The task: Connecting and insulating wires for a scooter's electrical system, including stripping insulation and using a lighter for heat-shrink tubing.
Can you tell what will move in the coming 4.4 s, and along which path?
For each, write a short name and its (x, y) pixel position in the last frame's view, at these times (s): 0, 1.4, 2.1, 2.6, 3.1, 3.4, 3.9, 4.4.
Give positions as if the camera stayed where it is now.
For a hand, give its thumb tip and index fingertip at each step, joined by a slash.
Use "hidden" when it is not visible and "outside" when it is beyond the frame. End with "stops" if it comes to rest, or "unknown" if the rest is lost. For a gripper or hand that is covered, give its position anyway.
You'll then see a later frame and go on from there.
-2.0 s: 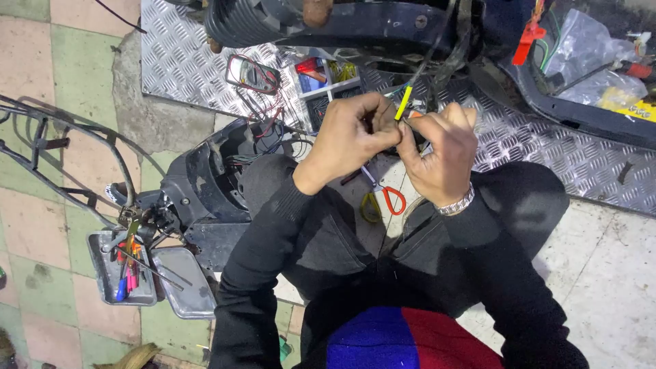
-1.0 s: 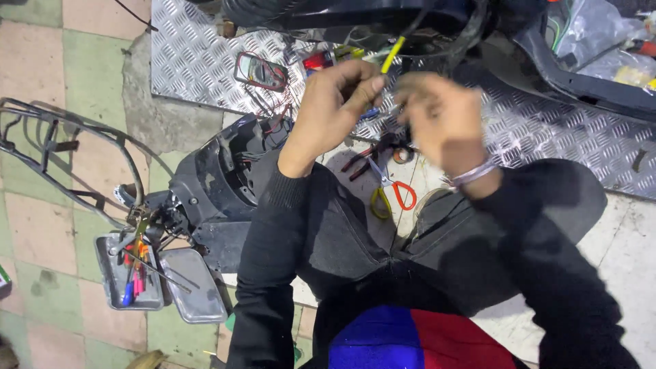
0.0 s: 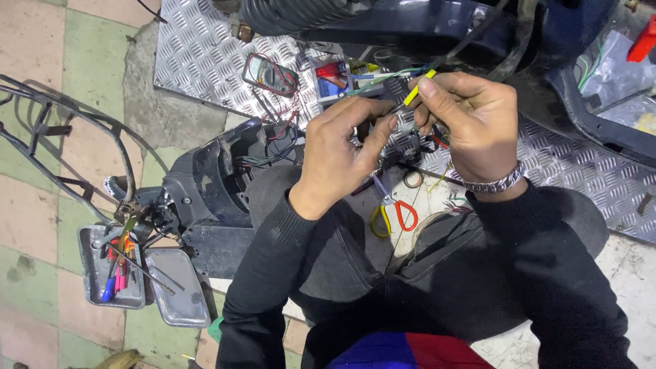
yellow heat-shrink tube: (419, 87) (411, 92) (435, 72) (441, 74) (442, 87) (442, 94) (443, 108) (451, 121)
short yellow wire: hidden hidden (376, 112) hidden hidden hidden (426, 165) (437, 156)
black cable with coloured wire ends: (456, 49) outside outside outside (402, 86) (412, 92) (468, 72) (476, 82)
left hand: (390, 125)/(389, 111) (383, 112)/(379, 103) (385, 120)/(379, 89) (389, 107)/(388, 87) (399, 113)/(399, 102) (410, 132)/(410, 114) (428, 142)/(427, 137) (432, 149)/(433, 143)
right hand: (426, 89)/(416, 86) (427, 72)/(414, 73) (436, 75)/(415, 71) (435, 79)/(414, 74) (442, 99)/(419, 84) (438, 106)/(423, 91) (428, 159)/(430, 149) (436, 163)/(440, 166)

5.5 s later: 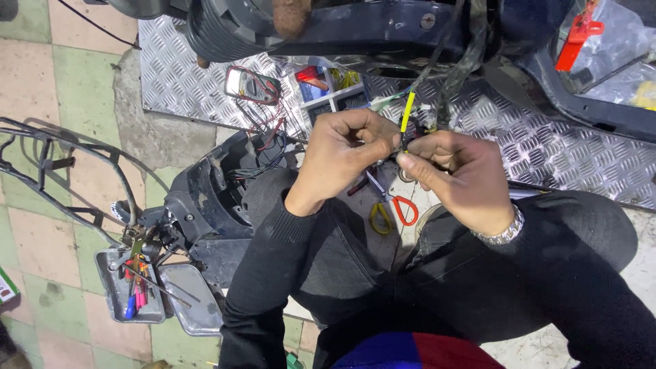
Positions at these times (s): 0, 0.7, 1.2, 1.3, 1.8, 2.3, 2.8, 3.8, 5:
yellow heat-shrink tube: (408, 112) (412, 110) (416, 113) (416, 113) (408, 109) (413, 114) (404, 115) (373, 107) (373, 107)
short yellow wire: (404, 153) (409, 149) (418, 155) (419, 157) (413, 160) (408, 163) (406, 146) (405, 144) (390, 144)
black cable with coloured wire ends: (427, 69) (431, 67) (433, 71) (433, 71) (426, 65) (431, 67) (425, 69) (402, 63) (402, 63)
left hand: (394, 145)/(395, 141) (403, 142)/(396, 143) (393, 137)/(392, 139) (390, 135)/(391, 132) (403, 137)/(404, 136) (396, 157)/(389, 155) (397, 138)/(394, 141) (368, 192)/(378, 209) (383, 152)/(371, 150)
right hand: (405, 164)/(408, 159) (411, 152)/(408, 146) (427, 157)/(412, 167) (425, 160)/(413, 173) (418, 143)/(426, 136) (413, 159)/(399, 161) (395, 151)/(403, 148) (412, 152)/(403, 144) (391, 156)/(397, 146)

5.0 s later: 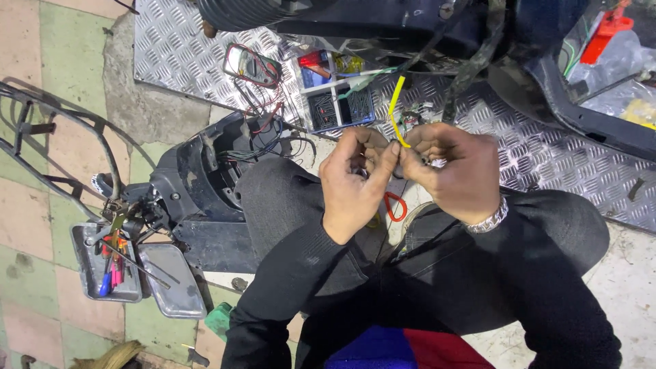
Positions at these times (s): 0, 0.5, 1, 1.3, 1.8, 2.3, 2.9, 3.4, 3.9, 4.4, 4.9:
yellow heat-shrink tube: (396, 95) (396, 95) (397, 88) (435, 86) (436, 92) (428, 105) (428, 105) (427, 112) (430, 112) (430, 106) (444, 105)
short yellow wire: (402, 137) (408, 131) (403, 125) (414, 139) (421, 132) (427, 133) (425, 132) (425, 138) (427, 135) (429, 139) (431, 143)
black cable with coloured wire ends: (422, 55) (422, 55) (417, 49) (451, 47) (458, 56) (455, 66) (453, 61) (451, 65) (452, 65) (455, 60) (464, 65)
left hand: (394, 145)/(382, 142) (405, 149)/(400, 135) (389, 108)/(389, 102) (425, 100)/(430, 102) (430, 108)/(432, 101) (421, 137)/(415, 131) (416, 131)/(403, 141) (412, 147)/(407, 144) (417, 145)/(403, 144) (406, 143)/(408, 136) (446, 120)/(432, 128)
right hand: (400, 151)/(407, 140) (402, 148)/(407, 138) (413, 136)/(403, 132) (418, 140)/(404, 138) (422, 144)/(413, 136) (430, 138)/(424, 134) (428, 136)/(420, 137) (434, 134)/(426, 135) (438, 133)/(428, 134) (432, 135)/(426, 133) (427, 152)/(426, 158)

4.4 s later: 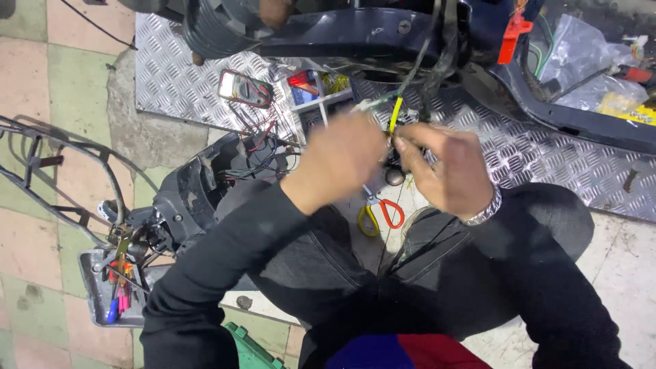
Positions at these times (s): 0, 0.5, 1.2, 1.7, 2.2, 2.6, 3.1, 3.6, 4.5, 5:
yellow heat-shrink tube: (395, 115) (403, 113) (384, 118) (390, 139) (398, 163) (389, 139) (412, 169) (430, 190) (369, 243) (393, 211)
short yellow wire: (396, 145) (399, 148) (421, 191) (413, 183) (410, 188) (408, 184) (417, 195) (421, 227) (426, 278) (413, 231)
black cable with coloured wire ends: (413, 72) (420, 76) (400, 80) (374, 52) (374, 52) (374, 52) (374, 52) (374, 52) hidden hidden
left hand: (378, 150)/(378, 143) (407, 126)/(397, 135) (388, 133)/(368, 149) (380, 161)/(405, 143) (401, 188)/(396, 190) (398, 190)/(397, 160) (407, 198)/(413, 190) (410, 198)/(413, 194) (352, 269)/(357, 267) (388, 226)/(394, 218)
right hand: (399, 141)/(394, 140) (396, 157)/(397, 163) (420, 203)/(418, 196) (411, 186)/(414, 183) (407, 192)/(412, 187) (415, 185)/(422, 183) (418, 207)/(424, 196) (427, 210)/(431, 207) (453, 297)/(440, 294) (421, 230)/(434, 255)

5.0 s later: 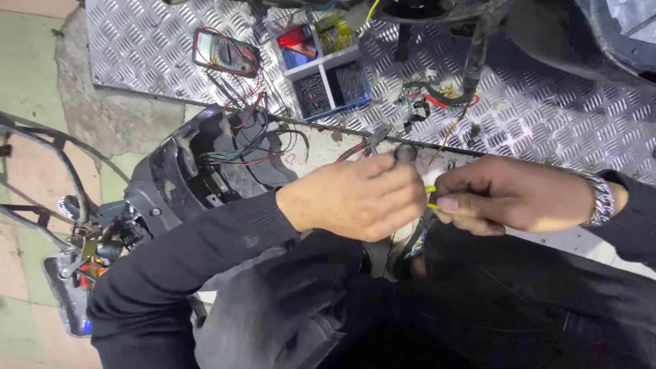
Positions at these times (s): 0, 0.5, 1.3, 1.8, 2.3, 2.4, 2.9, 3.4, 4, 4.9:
yellow heat-shrink tube: (428, 190) hidden hidden (331, 153) stops
short yellow wire: (433, 205) (441, 177) (449, 144) (446, 131) (429, 146) (430, 148) (428, 156) (426, 156) (429, 161) (431, 165)
yellow heat-shrink tube: hidden hidden hidden hidden (365, 132) (367, 138) (371, 138) (373, 140) (408, 160) (419, 164)
left hand: (410, 204)/(417, 195) (321, 162)/(318, 162) (350, 22)/(352, 13) (338, 43)/(338, 28) (358, 137)/(361, 127) (358, 142)/(363, 131) (360, 143)/(365, 132) (366, 147)/(370, 134) (396, 171)/(398, 154) (408, 168)/(408, 169)
right hand: (442, 203)/(458, 232) (460, 189)/(457, 179) (457, 173)/(454, 154) (459, 161)/(458, 142) (457, 156)/(460, 142) (457, 157)/(461, 143) (452, 169)/(459, 154) (448, 170)/(455, 155) (450, 173)/(442, 155) (448, 179)/(446, 148)

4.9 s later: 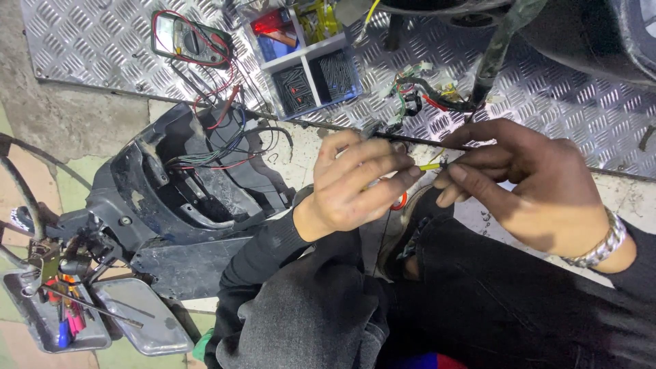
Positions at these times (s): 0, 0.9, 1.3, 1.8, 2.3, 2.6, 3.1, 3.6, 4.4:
short yellow wire: (439, 166) hidden hidden hidden hidden hidden (424, 168) (331, 157) (317, 146)
yellow heat-shrink tube: (427, 167) (429, 171) (428, 173) (430, 183) (428, 179) (426, 180) (407, 169) (347, 147) (327, 131)
left hand: (415, 171)/(416, 172) (426, 181)/(430, 165) (421, 183)/(424, 177) (414, 174)/(433, 170) (419, 176)/(431, 172) (426, 186)/(426, 175) (383, 177)/(383, 164) (327, 161)/(321, 164) (313, 151)/(306, 159)
right hand: (456, 180)/(454, 145) (453, 185)/(453, 182) (460, 177)/(448, 175) (445, 195)/(451, 202) (437, 188)/(446, 200) (437, 189)/(438, 185) (438, 177)/(442, 192) (394, 172)/(392, 177) (368, 206)/(361, 200)

